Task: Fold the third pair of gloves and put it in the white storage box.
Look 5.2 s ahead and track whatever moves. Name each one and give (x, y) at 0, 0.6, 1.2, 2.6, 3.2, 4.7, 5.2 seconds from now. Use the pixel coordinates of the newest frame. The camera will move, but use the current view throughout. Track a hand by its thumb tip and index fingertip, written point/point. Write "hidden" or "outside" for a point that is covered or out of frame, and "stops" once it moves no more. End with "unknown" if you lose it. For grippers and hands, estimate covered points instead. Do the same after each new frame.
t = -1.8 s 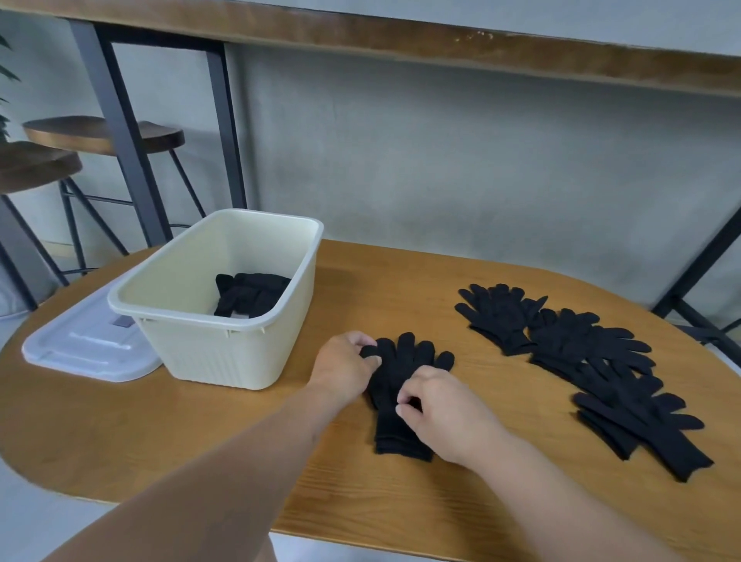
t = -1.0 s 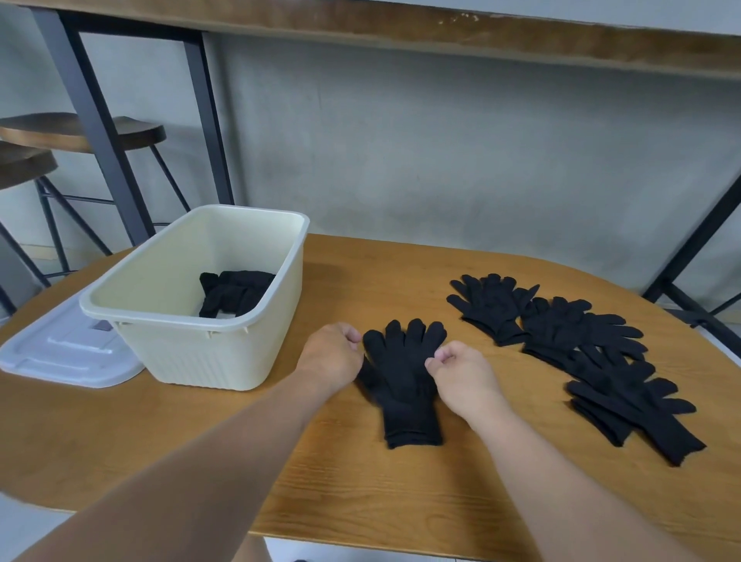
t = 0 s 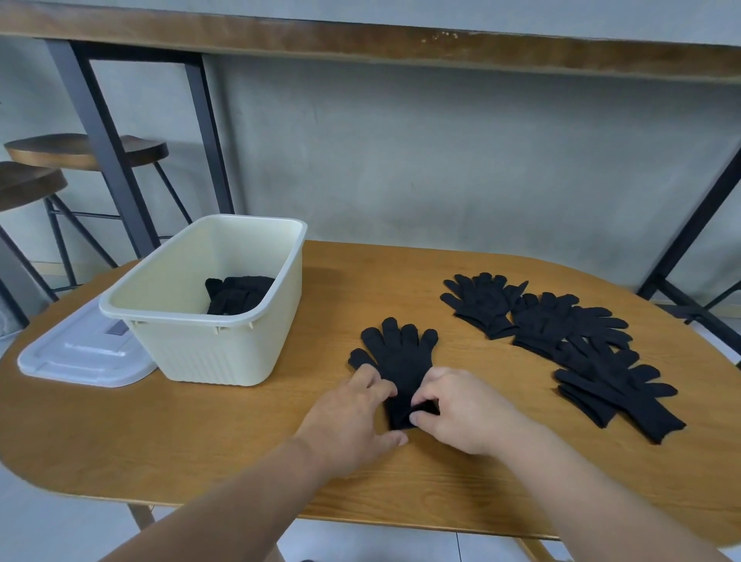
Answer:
black knit glove: (399, 363) (408, 358) (400, 365) (397, 363) (398, 362) (388, 374) (385, 373)
left hand: (411, 427)/(403, 381) (402, 408)/(409, 385) (397, 384)/(399, 388) (384, 373)/(377, 371) (385, 382)/(388, 374) (378, 357)/(376, 360) (385, 387)/(385, 358)
right hand: (407, 410)/(403, 396) (424, 398)/(408, 389) (415, 389)/(411, 389) (406, 374)/(414, 370) (406, 395)/(396, 376) (398, 356)/(395, 361) (396, 376)/(389, 353)

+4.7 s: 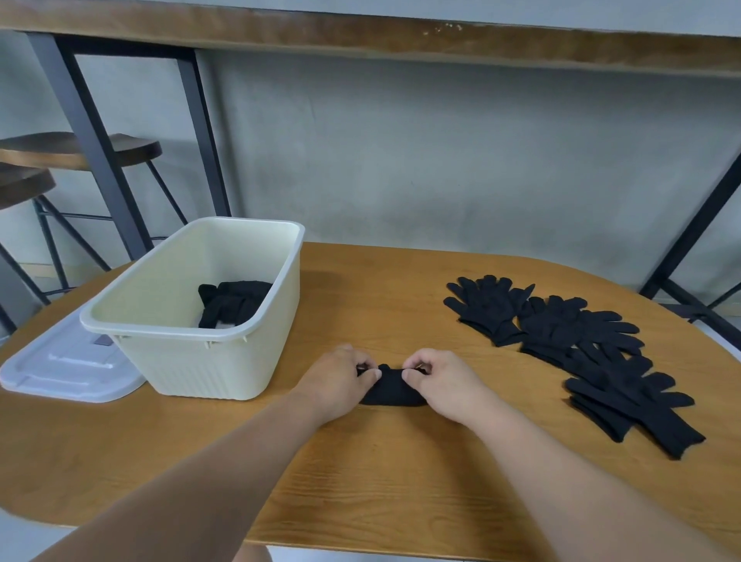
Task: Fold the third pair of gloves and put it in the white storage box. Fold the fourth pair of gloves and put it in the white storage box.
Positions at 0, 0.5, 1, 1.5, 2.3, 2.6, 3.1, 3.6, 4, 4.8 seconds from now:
black knit glove: (391, 388) (389, 388) (394, 378) (311, 238) (219, 312) (221, 323) (226, 322) (219, 315) stops
black knit glove: (391, 387) (389, 387) (394, 377) (312, 237) (220, 313) (222, 323) (227, 323) (220, 315) stops
left hand: (381, 368)/(379, 371) (388, 400)/(388, 369) (379, 371)/(373, 374) (297, 233)/(305, 228) (209, 310)/(220, 306) (211, 317)/(222, 311) (213, 322)/(224, 312) (211, 307)/(203, 302) (214, 260)/(207, 261) (461, 316)/(451, 319)
right hand: (402, 367)/(398, 372) (400, 388)/(392, 363) (408, 376)/(406, 383) (340, 244)/(335, 247) (240, 315)/(244, 304) (238, 328)/(253, 319) (239, 324)/(250, 313) (233, 314)/(255, 299) (235, 259)/(255, 257) (524, 313)/(520, 324)

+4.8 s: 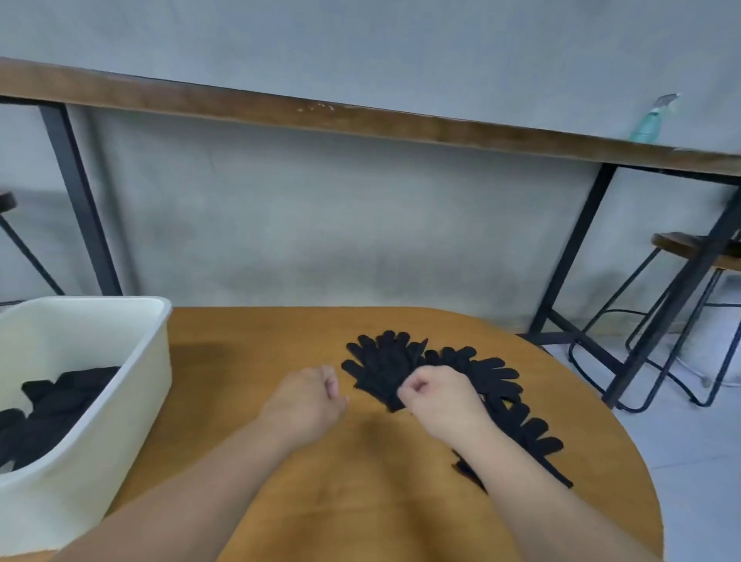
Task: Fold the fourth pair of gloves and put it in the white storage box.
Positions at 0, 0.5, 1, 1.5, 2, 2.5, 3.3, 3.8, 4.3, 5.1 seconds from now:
black knit glove: (386, 364) (385, 361) (373, 353) (300, 391) (268, 460) (278, 477) stops
black knit glove: hidden hidden (375, 372) (375, 372) (375, 372) (375, 372) (368, 347) (260, 397) (263, 445) (283, 444)
left hand: (343, 394)/(330, 400) (368, 381)/(372, 367) (369, 338)/(371, 335) (296, 404)/(303, 395) (256, 490)/(260, 466) (351, 403)/(350, 411) (353, 340)/(364, 334) (268, 368)/(265, 356) (252, 417)/(257, 397) (288, 514)/(293, 474)
right hand: (402, 385)/(400, 397) (381, 382)/(387, 369) (390, 333)/(384, 340) (317, 387)/(316, 399) (279, 490)/(278, 471) (407, 391)/(390, 378) (372, 346)/(367, 342) (283, 413)/(269, 411) (268, 488)/(258, 481) (302, 398)/(310, 391)

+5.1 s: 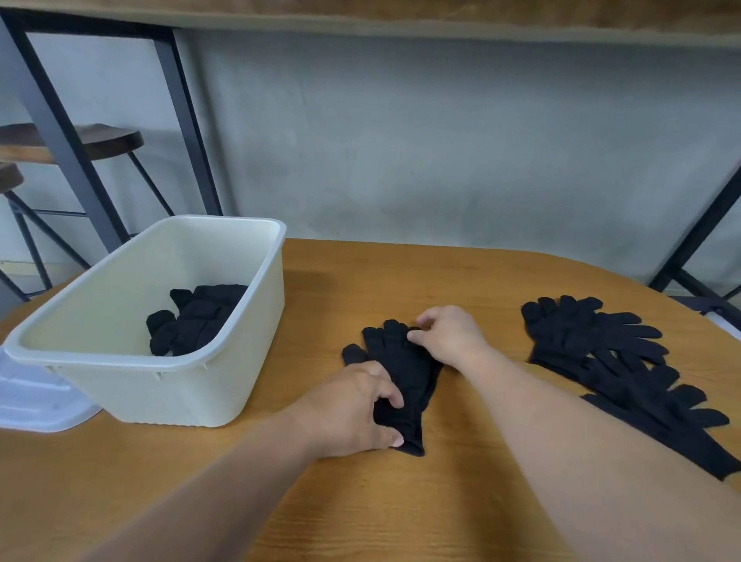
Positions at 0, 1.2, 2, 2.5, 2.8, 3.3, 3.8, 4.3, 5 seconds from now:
black knit glove: (403, 369) (408, 371) (412, 375) (407, 376) (403, 378) (403, 379) (401, 376) (400, 376) (395, 388)
left hand: (408, 435)/(408, 399) (415, 430)/(418, 388) (422, 443)/(418, 410) (410, 423)/(422, 412) (402, 404)/(411, 407) (392, 382)/(394, 389) (393, 384)/(391, 390) (394, 406)/(397, 395) (380, 382)/(378, 368)
right hand: (409, 330)/(416, 324) (439, 328)/(430, 330) (429, 424)/(408, 412) (428, 431)/(408, 414) (425, 407)/(414, 403) (415, 383)/(414, 394) (409, 384)/(412, 391) (414, 416)/(400, 388) (409, 387)/(410, 377)

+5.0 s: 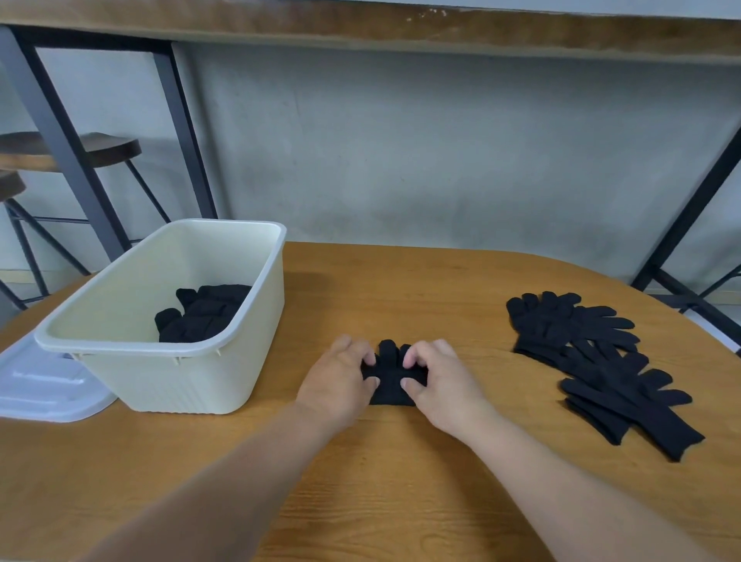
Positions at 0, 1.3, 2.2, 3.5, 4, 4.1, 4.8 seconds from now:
black knit glove: (390, 378) (395, 389) (396, 381) (193, 346) (193, 350) (194, 350) (185, 336)
black knit glove: (390, 375) (395, 387) (396, 380) (191, 345) (192, 348) (193, 349) (187, 334)
left hand: (376, 371)/(374, 358) (399, 380)/(394, 362) (384, 379)/(388, 374) (193, 338)/(197, 331) (199, 341)/(192, 333) (199, 341)/(194, 332) (185, 280)/(176, 280)
right hand: (403, 374)/(404, 365) (402, 372)/(394, 366) (399, 384)/(392, 372) (206, 345)/(209, 334) (209, 352)/(221, 336) (210, 352)/(220, 335) (208, 276)/(233, 274)

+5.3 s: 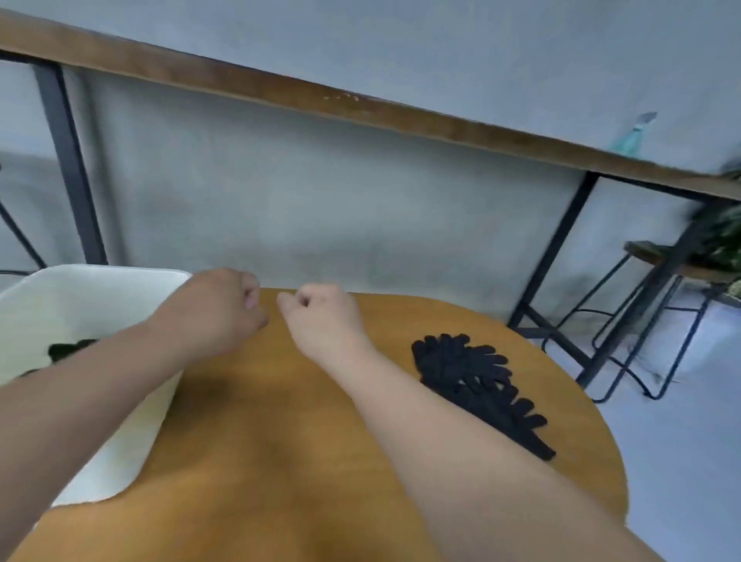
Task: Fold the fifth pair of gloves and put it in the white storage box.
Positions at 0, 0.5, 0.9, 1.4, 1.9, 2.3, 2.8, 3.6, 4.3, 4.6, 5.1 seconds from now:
black knit glove: (441, 358) (441, 358) (441, 358) (438, 362) (412, 346) (346, 328) (315, 417) (330, 437) stops
black knit glove: (484, 365) (484, 365) (484, 365) (484, 365) (484, 365) (484, 365) (484, 365) (484, 365) (438, 347) (426, 318) (338, 316)
left hand: (256, 310)/(242, 310) (420, 384)/(412, 390) (432, 384)/(430, 371) (421, 385)/(422, 382) (399, 343)/(405, 335) (338, 319)/(346, 319) (281, 458)/(310, 463) (384, 370)/(385, 381) (421, 348)/(431, 341) (418, 312)/(417, 310) (313, 308)/(319, 309)
right hand: (284, 297)/(300, 327) (450, 374)/(449, 392) (444, 387)/(442, 380) (438, 393)/(435, 388) (417, 339)/(414, 340) (357, 328)/(359, 328) (327, 464)/(319, 464) (427, 359)/(427, 370) (439, 350)/(439, 355) (432, 319)/(431, 315) (349, 309)/(346, 316)

